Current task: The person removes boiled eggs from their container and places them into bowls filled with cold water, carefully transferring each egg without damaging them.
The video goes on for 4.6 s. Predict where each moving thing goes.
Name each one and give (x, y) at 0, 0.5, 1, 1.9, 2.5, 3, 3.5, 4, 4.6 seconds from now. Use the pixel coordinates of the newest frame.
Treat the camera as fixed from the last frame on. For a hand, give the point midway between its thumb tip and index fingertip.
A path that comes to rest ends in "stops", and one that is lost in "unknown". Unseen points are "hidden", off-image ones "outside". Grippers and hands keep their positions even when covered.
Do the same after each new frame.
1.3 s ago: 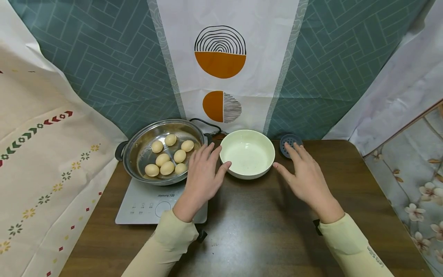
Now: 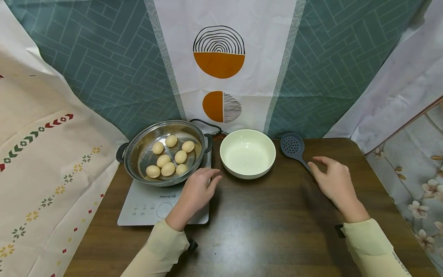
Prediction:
gray slotted spoon with mint handle: (303, 162) (303, 162) (306, 166) (304, 165) (307, 159) (305, 145) (287, 133) (267, 125) (258, 119)
left hand: (219, 175) (216, 176) (214, 176) (214, 176) (217, 176) (196, 158) (138, 141) (111, 137) (116, 145)
right hand: (310, 160) (326, 187) (326, 197) (324, 193) (328, 189) (329, 172) (314, 160) (296, 150) (287, 142)

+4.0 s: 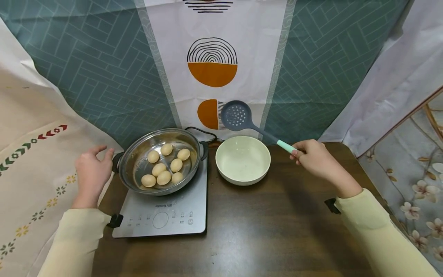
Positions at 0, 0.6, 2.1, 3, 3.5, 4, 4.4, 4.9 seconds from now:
gray slotted spoon with mint handle: (260, 131) (251, 125) (223, 124) (199, 139) (197, 138) (197, 141) (195, 147) (197, 148)
pale brown boiled egg: (183, 155) (183, 155) (183, 155) (183, 155) (183, 155) (183, 155) (181, 161) (179, 163)
pale brown boiled egg: (176, 165) (176, 165) (176, 165) (176, 165) (176, 165) (176, 165) (171, 168) (169, 171)
left hand: (106, 146) (110, 154) (113, 162) stops
right hand: (290, 154) (281, 147) (253, 140) (229, 148) (219, 143) (217, 143) (216, 150) (218, 154)

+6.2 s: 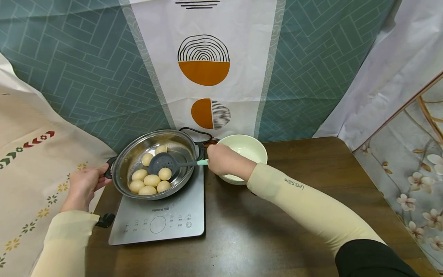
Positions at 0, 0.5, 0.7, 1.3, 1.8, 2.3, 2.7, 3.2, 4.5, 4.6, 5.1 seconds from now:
gray slotted spoon with mint handle: (184, 164) (185, 160) (185, 159) (184, 155) (185, 155) (187, 152) (195, 143) (210, 134) (249, 137) (251, 138) (255, 146)
pale brown boiled egg: (165, 174) (162, 169) (161, 167) (161, 163) (162, 163) (162, 159) (169, 149) (184, 138) (224, 137) (226, 139) (230, 146)
right hand: (209, 163) (213, 160) (213, 160) (215, 158) (215, 158) (216, 155) (223, 147) (239, 141) (280, 146) (281, 148) (286, 155)

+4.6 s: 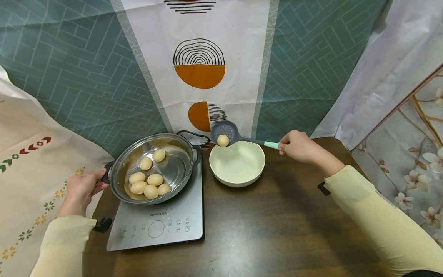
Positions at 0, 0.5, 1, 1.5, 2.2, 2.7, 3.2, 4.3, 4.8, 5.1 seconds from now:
gray slotted spoon with mint handle: (248, 140) (251, 148) (250, 155) (250, 158) (249, 160) (250, 158) (250, 156) (254, 151) (251, 148) (245, 140)
pale brown boiled egg: (223, 141) (227, 148) (226, 158) (227, 162) (226, 166) (226, 166) (227, 165) (223, 173) stops
right hand: (278, 149) (283, 157) (281, 163) (281, 166) (281, 168) (281, 165) (283, 164) (286, 161) (283, 158) (277, 152)

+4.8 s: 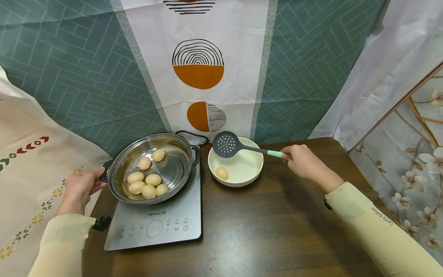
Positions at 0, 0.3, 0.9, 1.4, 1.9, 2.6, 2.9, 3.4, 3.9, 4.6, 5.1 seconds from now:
gray slotted spoon with mint handle: (250, 148) (244, 140) (227, 132) (211, 135) (192, 147) (179, 163) (178, 167) (175, 170) (175, 172) (175, 172) (174, 166)
pale brown boiled egg: (154, 180) (154, 180) (154, 180) (154, 180) (154, 180) (152, 183) (152, 184) (151, 185) (150, 185) (146, 182) (147, 173)
right hand: (281, 158) (276, 152) (259, 145) (242, 145) (225, 154) (210, 166) (210, 169) (208, 172) (206, 172) (206, 174) (209, 171)

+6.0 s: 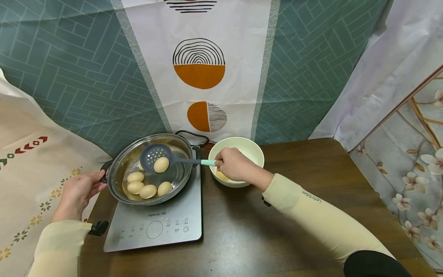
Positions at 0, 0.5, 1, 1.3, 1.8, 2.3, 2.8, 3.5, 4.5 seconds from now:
gray slotted spoon with mint handle: (182, 160) (191, 155) (206, 147) (219, 143) (234, 140) (245, 143) (252, 145) (253, 153) (253, 153)
pale brown boiled egg: (161, 165) (169, 159) (184, 148) (196, 143) (213, 139) (224, 142) (230, 144) (232, 153) (232, 154)
right hand: (214, 167) (223, 163) (239, 157) (250, 154) (266, 152) (276, 156) (283, 158) (282, 164) (283, 164)

